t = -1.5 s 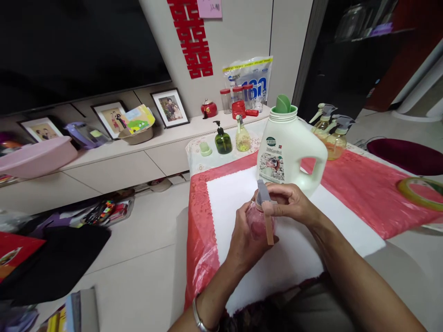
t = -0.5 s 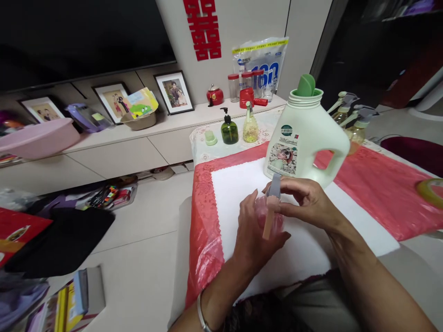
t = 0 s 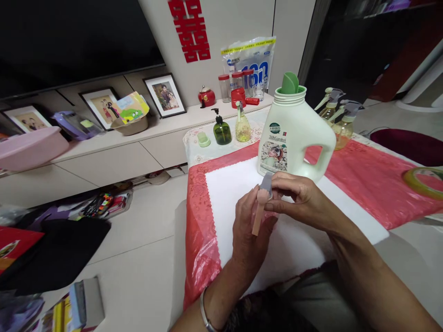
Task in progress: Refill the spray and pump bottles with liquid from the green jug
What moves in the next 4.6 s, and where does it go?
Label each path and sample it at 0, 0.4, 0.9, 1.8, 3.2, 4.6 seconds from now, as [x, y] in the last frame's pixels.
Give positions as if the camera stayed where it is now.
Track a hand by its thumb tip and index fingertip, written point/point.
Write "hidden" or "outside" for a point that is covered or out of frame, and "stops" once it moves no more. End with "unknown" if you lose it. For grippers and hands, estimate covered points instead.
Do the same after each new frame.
left hand: [272, 216]/[261, 192] [273, 215]/[264, 191] [273, 215]/[266, 191] [273, 215]/[258, 192] [277, 212]/[271, 194] [276, 215]/[262, 191]
right hand: [264, 204]/[268, 201] [264, 201]/[273, 200] [261, 204]/[266, 195] [259, 203]/[262, 193] [264, 205]/[260, 198] [265, 205]/[261, 191]

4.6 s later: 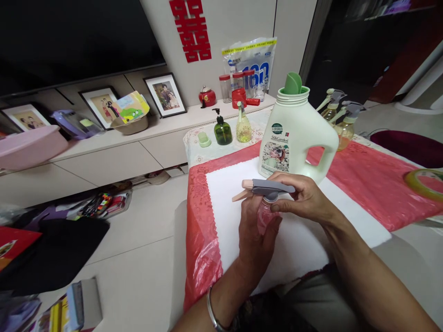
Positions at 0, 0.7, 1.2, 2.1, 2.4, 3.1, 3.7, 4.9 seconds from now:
left hand: [279, 217]/[265, 192] [279, 216]/[264, 191] [279, 217]/[264, 191] [278, 217]/[264, 190] [277, 216]/[265, 191] [276, 216]/[264, 190] [278, 217]/[266, 191] [275, 199]/[269, 189]
right hand: [268, 207]/[264, 192] [266, 209]/[268, 197] [264, 209]/[269, 197] [267, 204]/[273, 198] [268, 202]/[269, 199] [266, 201]/[271, 198] [287, 189]/[288, 155] [288, 199]/[292, 207]

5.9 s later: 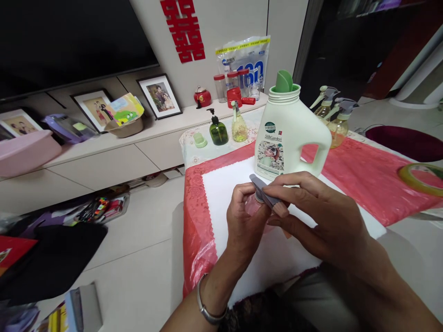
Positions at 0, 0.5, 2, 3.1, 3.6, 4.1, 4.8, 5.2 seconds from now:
pink spray bottle with grey trigger head: [261, 207] [263, 209] [263, 207] [270, 205] [268, 202] [268, 203] [268, 203] [271, 211]
left hand: [271, 199]/[259, 191] [266, 200]/[262, 188] [263, 200]/[256, 194] [278, 229]/[262, 191] [278, 225]/[261, 191] [277, 226]/[259, 191] [280, 228]/[260, 191] [278, 233]/[256, 193]
right hand: [278, 210]/[267, 193] [274, 193]/[268, 187] [266, 202]/[262, 192] [276, 186]/[266, 179] [276, 180]/[262, 175] [276, 182]/[262, 172] [274, 182]/[262, 177] [277, 195]/[271, 187]

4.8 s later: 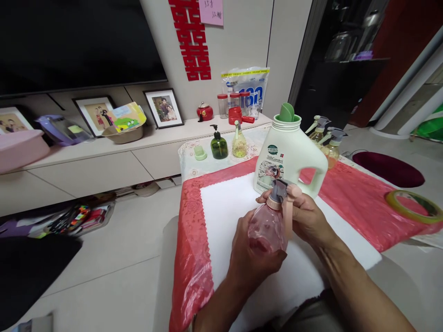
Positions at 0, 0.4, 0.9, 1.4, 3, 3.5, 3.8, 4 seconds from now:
pink spray bottle with grey trigger head: [269, 224] [272, 232] [366, 202] [346, 170] [349, 166] stops
yellow spray bottle body: [239, 147] [239, 147] [239, 147] [239, 147] [239, 144] [240, 144] [237, 147] [235, 170]
grey and green spray head with tube: [237, 126] [237, 126] [237, 126] [237, 126] [237, 125] [237, 127] [235, 127] [227, 140]
left hand: [281, 251]/[260, 211] [279, 257]/[257, 213] [269, 251]/[270, 226] [237, 210]/[234, 201] [246, 151]/[231, 140] [246, 146]/[236, 139] [246, 152]/[234, 145] [246, 169]/[234, 159]
right hand: [277, 204]/[265, 197] [281, 218]/[274, 208] [406, 184]/[400, 186] [358, 149]/[364, 151] [332, 193]/[329, 186] unknown

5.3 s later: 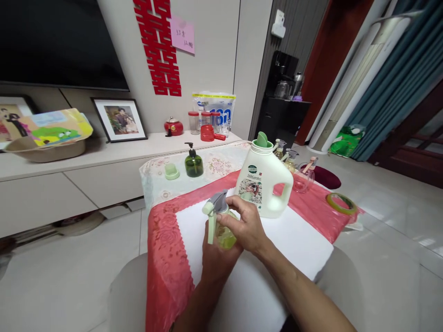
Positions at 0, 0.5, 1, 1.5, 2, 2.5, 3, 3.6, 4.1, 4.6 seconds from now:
yellow spray bottle body: [225, 232] [226, 232] [226, 229] [227, 228] [230, 228] [239, 231] [253, 250] [243, 248] [224, 223] [227, 223]
grey and green spray head with tube: [217, 205] [222, 204] [221, 197] [220, 194] [223, 188] [198, 114] [194, 211] [189, 221] stops
left hand: [243, 234]/[227, 215] [241, 235]/[224, 216] [243, 234]/[224, 216] [244, 236]/[224, 213] [246, 240]/[225, 220] [254, 248]/[234, 218] [269, 290]/[255, 231] [259, 278]/[249, 228] [238, 234]/[220, 210] [238, 234]/[221, 210]
right hand: [217, 215]/[219, 209] [218, 214]/[221, 189] [220, 215]/[222, 191] [224, 207]/[220, 195] [225, 204]/[222, 194] [199, 142]/[199, 129] [194, 215]/[194, 209] [220, 194]/[207, 187] [297, 182]/[299, 169] [277, 188]/[280, 182]

